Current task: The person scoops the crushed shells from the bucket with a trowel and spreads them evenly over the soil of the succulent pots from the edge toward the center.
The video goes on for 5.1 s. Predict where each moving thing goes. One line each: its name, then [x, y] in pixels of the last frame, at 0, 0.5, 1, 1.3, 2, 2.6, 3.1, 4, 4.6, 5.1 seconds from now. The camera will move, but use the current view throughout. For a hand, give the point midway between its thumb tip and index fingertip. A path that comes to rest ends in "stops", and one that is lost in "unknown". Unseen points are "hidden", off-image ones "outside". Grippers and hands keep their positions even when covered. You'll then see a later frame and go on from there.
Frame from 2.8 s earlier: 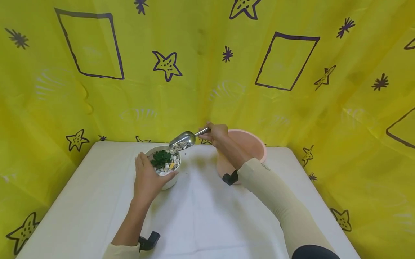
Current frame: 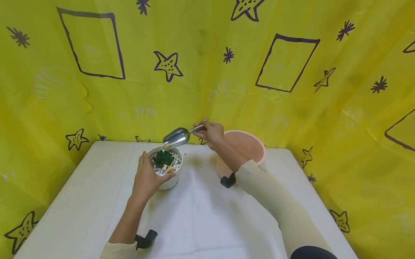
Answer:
metal scoop trowel: [180, 137] [185, 133] [211, 134] [231, 133] [241, 141] [240, 145] [238, 152] [242, 155] [246, 158] [244, 159]
right hand: [203, 121] [211, 118] [238, 121] [260, 121] [263, 126] [247, 131] [239, 139] [245, 137] [251, 139] [251, 141]

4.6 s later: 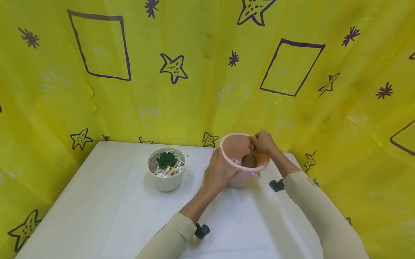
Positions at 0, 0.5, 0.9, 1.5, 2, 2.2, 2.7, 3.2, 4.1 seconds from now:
metal scoop trowel: [249, 160] [248, 162] [246, 163] [241, 162] [238, 160] [239, 159] [239, 157] [240, 153] [242, 148]
right hand: [254, 142] [255, 144] [252, 145] [250, 148] [250, 147] [251, 145] [254, 142] [258, 140] [264, 138]

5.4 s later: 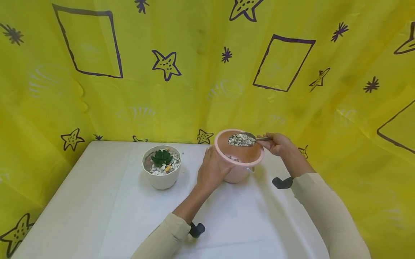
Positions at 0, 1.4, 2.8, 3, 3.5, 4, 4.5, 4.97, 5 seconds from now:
metal scoop trowel: [244, 140] [201, 135] [182, 139] [182, 140] stops
left hand: [227, 154] [166, 160] [151, 160] stops
right hand: [267, 134] [224, 124] [205, 125] [205, 125] [204, 126] stops

